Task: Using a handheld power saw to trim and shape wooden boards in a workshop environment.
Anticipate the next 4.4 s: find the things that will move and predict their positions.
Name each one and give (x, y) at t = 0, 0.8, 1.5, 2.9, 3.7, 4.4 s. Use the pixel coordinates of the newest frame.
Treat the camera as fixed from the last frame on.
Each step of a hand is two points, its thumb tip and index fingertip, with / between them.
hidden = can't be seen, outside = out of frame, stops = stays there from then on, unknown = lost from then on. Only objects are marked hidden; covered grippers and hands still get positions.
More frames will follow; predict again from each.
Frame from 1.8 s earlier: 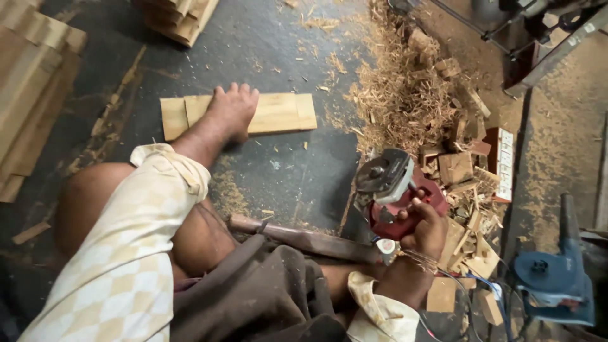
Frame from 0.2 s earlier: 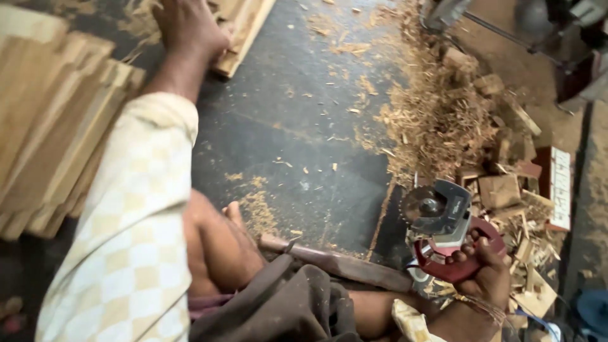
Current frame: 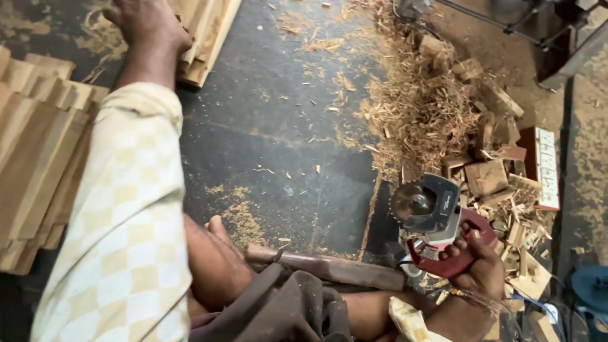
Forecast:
red handheld power saw: (441, 226) (433, 224) (439, 226) (378, 194) (372, 190) (422, 227)
light brown tenoned board: (185, 17) (301, 199) (253, 123) (272, 163) (270, 161) (244, 124)
left hand: (202, 34)/outside (252, 199)/(283, 168) (250, 135)/(246, 118) (266, 170)/(275, 160) (263, 167)/(273, 157) (260, 137)/(259, 114)
right hand: (475, 234)/(467, 228) (467, 226)/(460, 222) (474, 236)/(465, 230) (381, 202)/(388, 194) (375, 195)/(384, 178) (436, 234)/(451, 211)

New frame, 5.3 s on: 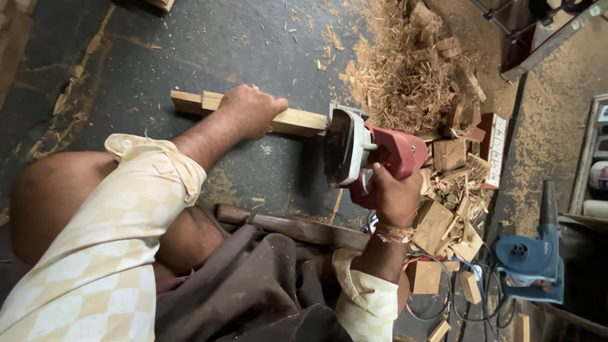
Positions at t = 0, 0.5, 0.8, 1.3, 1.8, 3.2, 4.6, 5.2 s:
red handheld power saw: (373, 155) (370, 148) (368, 138) (372, 126) (405, 189) (413, 185) (404, 194) (413, 189)
light brown tenoned board: (255, 114) (256, 113) (256, 112) (257, 111) (252, 110) outside hidden hidden
dark-grained wooden board: hidden hidden hidden hidden hidden outside (267, 119) (276, 109)
left hand: (270, 130)/(275, 111) (269, 129)/(275, 110) (269, 129)/(274, 109) (265, 117)/(275, 107) (256, 124)/(264, 95) outside (237, 139)/(243, 87) (267, 131)/(286, 93)
right hand: (376, 164)/(382, 159) (372, 155)/(380, 148) (372, 145)/(378, 137) (374, 130)/(384, 116) (417, 195)/(424, 172) (429, 187)/(427, 179) (423, 190)/(424, 184) (425, 187)/(429, 178)

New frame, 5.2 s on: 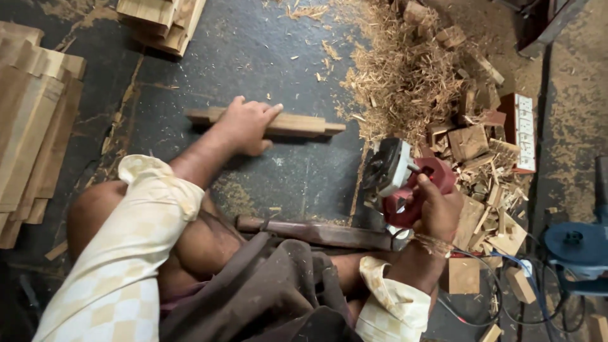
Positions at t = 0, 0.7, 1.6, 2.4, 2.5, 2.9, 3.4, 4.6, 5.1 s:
red handheld power saw: (411, 183) (368, 158) (362, 135) (409, 182) (409, 181) (385, 165) (369, 158) (377, 170) (393, 171)
dark-grained wooden board: (266, 123) (253, 126) (253, 124) (245, 104) (244, 104) (262, 124) (258, 122) (218, 121) (130, 106)
left hand: (265, 146)/(278, 109) (269, 141)/(273, 123) (267, 136)/(274, 122) (242, 121)/(263, 100) (243, 101)/(250, 95) (272, 138)/(273, 117) (269, 138)/(271, 119) (225, 131)/(227, 111) (183, 99)/(178, 71)
right hand: (423, 179)/(427, 170) (374, 163)/(380, 156) (364, 141)/(376, 131) (417, 188)/(426, 179) (417, 187)/(430, 165) (394, 175)/(402, 162) (373, 165)/(379, 157) (392, 180)/(395, 148) (408, 179)/(420, 161)

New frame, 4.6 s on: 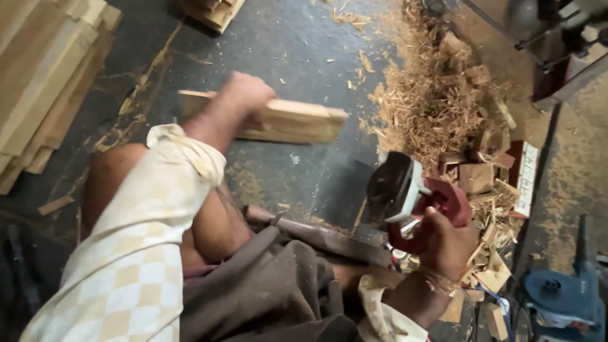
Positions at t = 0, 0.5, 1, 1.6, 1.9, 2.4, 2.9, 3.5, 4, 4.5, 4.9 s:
red handheld power saw: (414, 201) (422, 204) (425, 195) (428, 202) (436, 202) (423, 194) (395, 175) (391, 169) (389, 161) (392, 155) (418, 189)
dark-grained wooden board: (263, 118) (175, 83) (177, 78) stops
golden wooden board: outside outside outside (309, 84) (330, 118) (300, 117) (293, 117) (295, 117) (294, 119) (293, 117) (299, 101)
left hand: (258, 127)/(265, 107) (222, 84)/(222, 55) (231, 11)/outside (271, 133)/(260, 96) (258, 127)/(277, 87) (278, 119)/(294, 107) (300, 132)/(307, 120) (302, 134)/(309, 119) (296, 131)/(307, 119) (298, 129)/(308, 119) (309, 107)/(313, 73)
right hand: (429, 215)/(436, 185) (437, 214)/(451, 200) (437, 204)/(452, 189) (444, 211)/(453, 200) (449, 212)/(461, 199) (434, 205)/(444, 195) (396, 183)/(402, 178) (394, 178)/(403, 171) (392, 169)/(401, 162) (393, 158)/(403, 146) (427, 198)/(444, 180)

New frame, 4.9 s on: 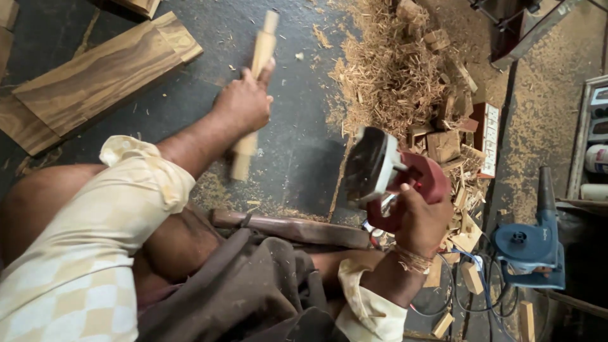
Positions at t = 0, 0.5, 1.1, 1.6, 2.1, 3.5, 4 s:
red handheld power saw: (394, 178) (406, 180) (378, 164) (377, 158) (375, 145) (405, 177) (404, 169)
golden wooden board: (255, 95) (277, 112) (263, 114) (264, 115) (265, 116) (94, 74) (94, 74)
left hand: (268, 98)/(266, 59) (272, 111)/(281, 108) (268, 126)/(274, 108) (268, 132)/(274, 110) (269, 130)/(277, 107) (164, 51)/outside outside
right hand: (404, 187)/(420, 165) (416, 191)/(421, 186) (383, 173)/(389, 166) (383, 166)/(391, 157) (380, 152)/(390, 142) (419, 185)/(428, 173) (416, 184)/(428, 163)

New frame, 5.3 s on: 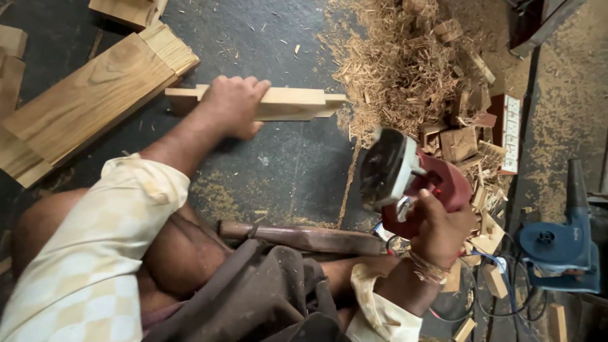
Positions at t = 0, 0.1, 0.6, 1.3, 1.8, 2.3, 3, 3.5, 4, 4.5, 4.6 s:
red handheld power saw: (413, 181) (404, 179) (375, 162) (368, 151) (368, 134) (398, 188) (421, 190) (382, 176) (376, 166) (374, 145) (372, 147)
pale tenoned wooden board: (257, 103) (257, 113) (252, 115) (253, 117) (254, 118) (256, 99) (278, 131) (260, 130) stops
left hand: (257, 121)/(266, 81) (261, 119)/(263, 98) (256, 125)/(264, 111) (258, 131)/(263, 115) (259, 129)/(266, 113) (259, 103)/(257, 61) (291, 142)/(287, 121) (266, 142)/(269, 127) stops
right hand: (425, 192)/(435, 179) (415, 191)/(433, 171) (378, 172)/(383, 164) (373, 161)/(380, 153) (371, 141)/(381, 132) (405, 193)/(420, 172) (430, 207)/(441, 194) (387, 186)/(392, 177) (380, 175)/(387, 167) (378, 152)/(386, 141) (376, 152)/(383, 139)

